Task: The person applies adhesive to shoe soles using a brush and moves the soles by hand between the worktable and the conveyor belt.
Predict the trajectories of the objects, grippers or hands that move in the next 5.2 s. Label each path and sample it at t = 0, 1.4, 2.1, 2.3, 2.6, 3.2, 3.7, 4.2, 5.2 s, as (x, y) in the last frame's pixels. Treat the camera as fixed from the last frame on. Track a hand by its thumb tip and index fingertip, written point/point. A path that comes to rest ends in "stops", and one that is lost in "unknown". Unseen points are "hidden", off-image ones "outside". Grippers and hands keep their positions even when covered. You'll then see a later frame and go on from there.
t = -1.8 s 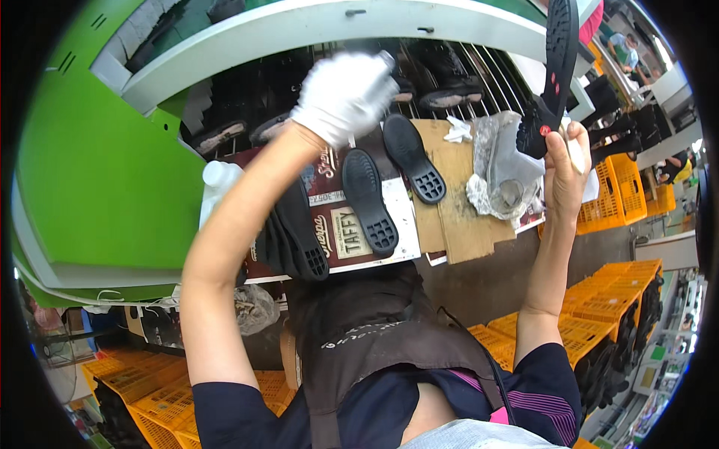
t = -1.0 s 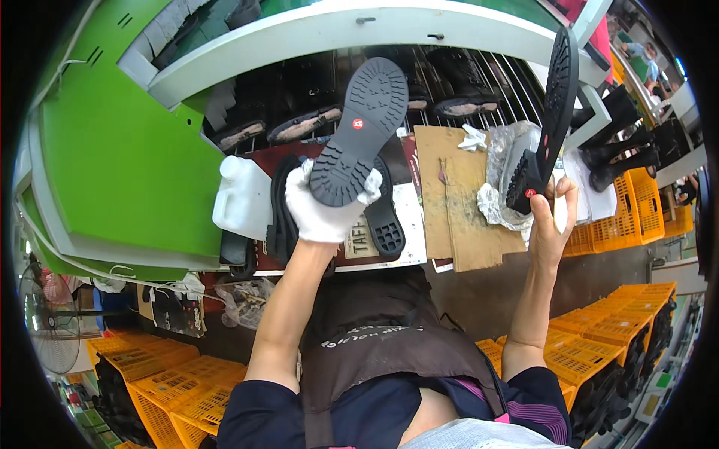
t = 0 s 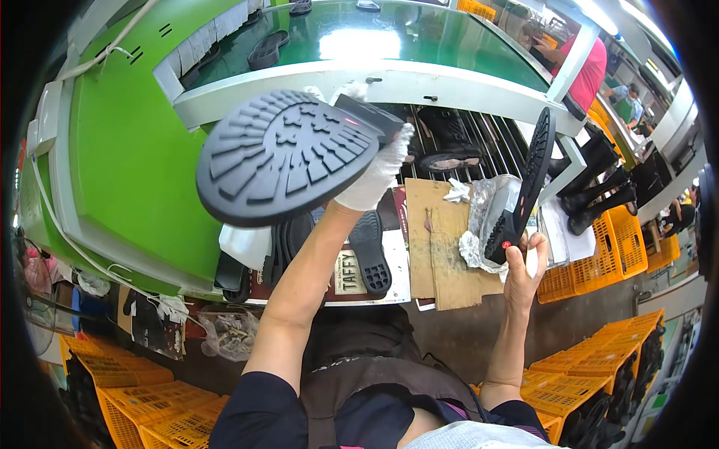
black shoe sole: (528, 189) (422, 223) (427, 232) stops
black shoe sole: (309, 148) (378, 33) outside outside (436, 1) (442, 7) (431, 6) (438, 4) (503, 73)
glue brush with pale handle: (531, 259) (445, 256) (538, 202) (546, 195) (547, 185) (541, 190) (542, 193) (541, 196) (550, 142)
left hand: (390, 141)/(374, 99) (426, 94)/(400, 64) (482, 17)/(457, 20) (480, 18)/(460, 22) (475, 21)/(465, 22) (476, 23)/(467, 28) (472, 22)/(458, 23) (472, 19)/(463, 19) (510, 150)/(514, 114)
right hand: (510, 247)/(528, 241) (431, 256)/(450, 243) (511, 212)/(531, 209) (520, 204)/(539, 201) (522, 197)/(540, 193) (517, 201)/(534, 194) (520, 203)/(536, 198) (520, 206)/(535, 202) (518, 146)/(542, 147)

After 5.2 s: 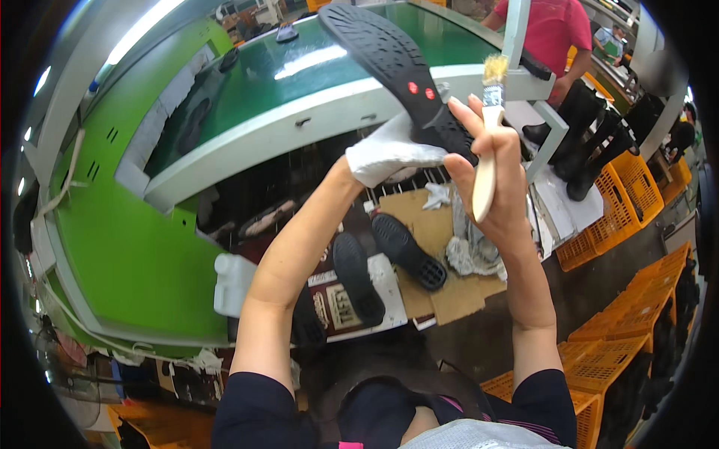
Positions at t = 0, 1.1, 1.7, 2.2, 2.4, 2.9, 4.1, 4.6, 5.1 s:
black shoe sole: (408, 251) (408, 251) (400, 244) (383, 251) (384, 257) (380, 274) (387, 270) (387, 277) (393, 278)
glue brush with pale handle: (490, 137) (463, 251) (438, 265) (449, 276) (507, 254) (505, 243) (468, 301) (432, 295) (435, 298)
left hand: (448, 158)/(453, 107) (306, 75)/(282, 69) (373, 264)/(372, 252) (354, 253)/(399, 249) (356, 252)/(397, 253) (399, 298)/(399, 256) (422, 287)/(427, 261) (418, 300)/(420, 285) (428, 299)/(430, 286)
right hand: (449, 156)/(480, 146) (442, 264)/(451, 252) (419, 277)/(434, 259) (426, 291)/(441, 281) (511, 249)/(499, 248) (491, 236)/(498, 243) (466, 298)/(468, 291) (422, 292)/(425, 285) (427, 291)/(429, 286)

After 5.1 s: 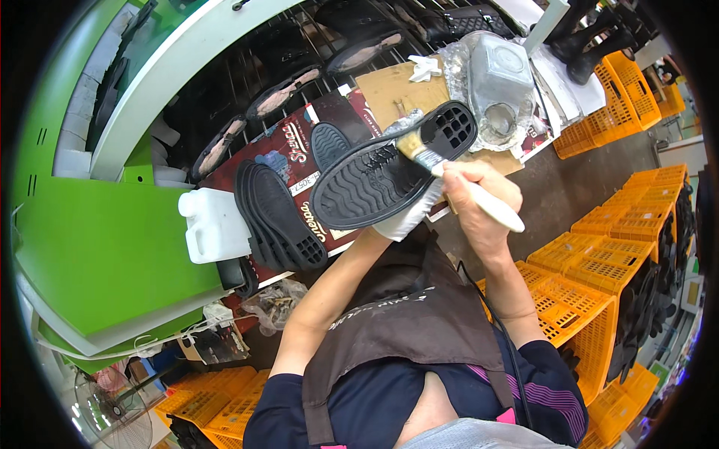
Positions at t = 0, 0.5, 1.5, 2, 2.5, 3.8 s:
black shoe sole: (393, 166) (405, 167) (384, 189) (382, 187) (371, 175) (374, 194)
glue brush with pale handle: (458, 182) (408, 201) (433, 169) (435, 141) (419, 225) (490, 158)
left hand: (441, 186)/(442, 169) (444, 208)/(445, 196) (340, 174)/(391, 170) (342, 162)/(386, 149) (333, 147)/(383, 141) (355, 166)/(382, 160)
right hand: (447, 173)/(447, 167) (384, 205)/(387, 199) (412, 174)/(416, 165) (424, 143)/(422, 136) (400, 235)/(403, 227) (497, 186)/(481, 173)

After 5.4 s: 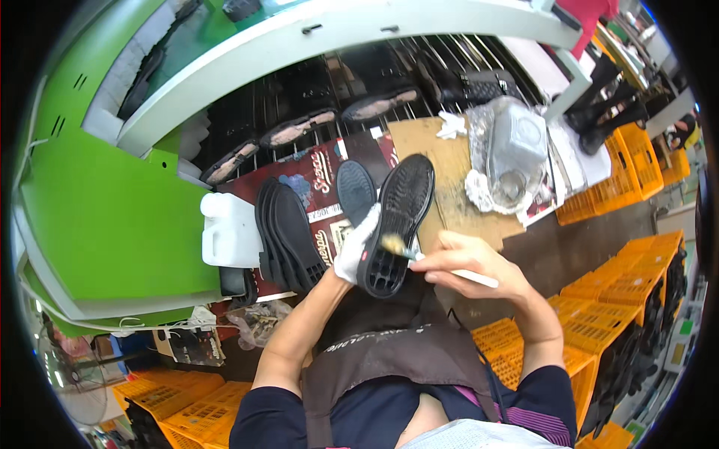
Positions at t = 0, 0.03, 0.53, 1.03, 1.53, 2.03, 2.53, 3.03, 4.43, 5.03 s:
black shoe sole: (397, 224) (397, 225) outside stops
black shoe sole: (356, 194) (356, 194) (356, 194) (356, 194) (367, 211) (371, 211) (346, 232) (348, 230) (379, 195) (373, 209)
glue brush with pale handle: (438, 264) (444, 262) (513, 201) (490, 229) (402, 236) (410, 230) (393, 246) (391, 247) (441, 249) (413, 231)
left hand: (375, 207)/(409, 215) (374, 208)/(410, 216) outside outside (308, 152)/(279, 116) (301, 276)/(268, 265) (320, 249)/(269, 247) (304, 233)/(271, 236) (299, 233)/(296, 224) (285, 238)/(291, 239)
right hand: (437, 277)/(418, 268) (448, 272)/(432, 260) (518, 210)/(509, 194) (481, 233)/(475, 222) (382, 255)/(394, 233) (385, 256)/(400, 234) (368, 274)/(381, 253) (369, 274)/(381, 254) (389, 268)/(423, 258) (399, 256)/(410, 241)

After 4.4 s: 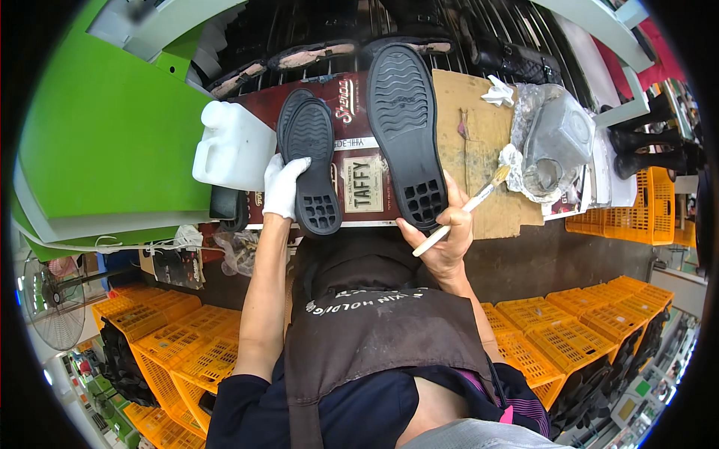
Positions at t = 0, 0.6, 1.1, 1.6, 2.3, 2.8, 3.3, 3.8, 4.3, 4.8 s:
black shoe sole: (407, 135) (390, 153) (621, 181) (600, 168) stops
stack of black shoe soles: (309, 161) (294, 172) (306, 161) (301, 156) (611, 286) (648, 310) (639, 368) hidden hidden hidden
glue brush with pale handle: (462, 211) (434, 183) (626, 221) (593, 211) (627, 350) (656, 333) (660, 305) (662, 283) (664, 202) (590, 155)
left hand: (307, 159)/(304, 149) (289, 163)/(296, 166) (301, 157)/(303, 153) (303, 155)/(341, 155) (628, 286)/(622, 298) (659, 302)/(654, 303) (650, 276)/(643, 279) (647, 283)/(638, 276) (631, 264)/(617, 252) (580, 275)/(562, 266)
right hand: (399, 218)/(441, 215) (411, 208)/(427, 194) (605, 198)/(621, 212) (592, 200)/(600, 204) (631, 334)/(626, 343) (657, 317)/(654, 328) (631, 387)/(632, 387) (664, 284)/(660, 279) (668, 202)/(664, 198) (589, 154)/(585, 156)

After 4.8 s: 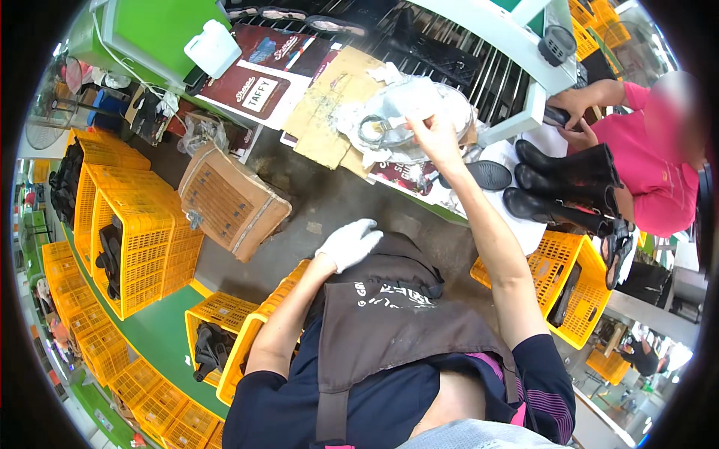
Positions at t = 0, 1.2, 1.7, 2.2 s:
glue brush with pale handle: (411, 118) (389, 113) stops
left hand: (378, 237)/(372, 225) (387, 226)/(380, 212) (391, 230)/(379, 224) (394, 236)/(382, 231)
right hand: (406, 114)/(407, 118) (543, 46)/(567, 51) (585, 65)/(592, 60) (556, 91)/(563, 78)

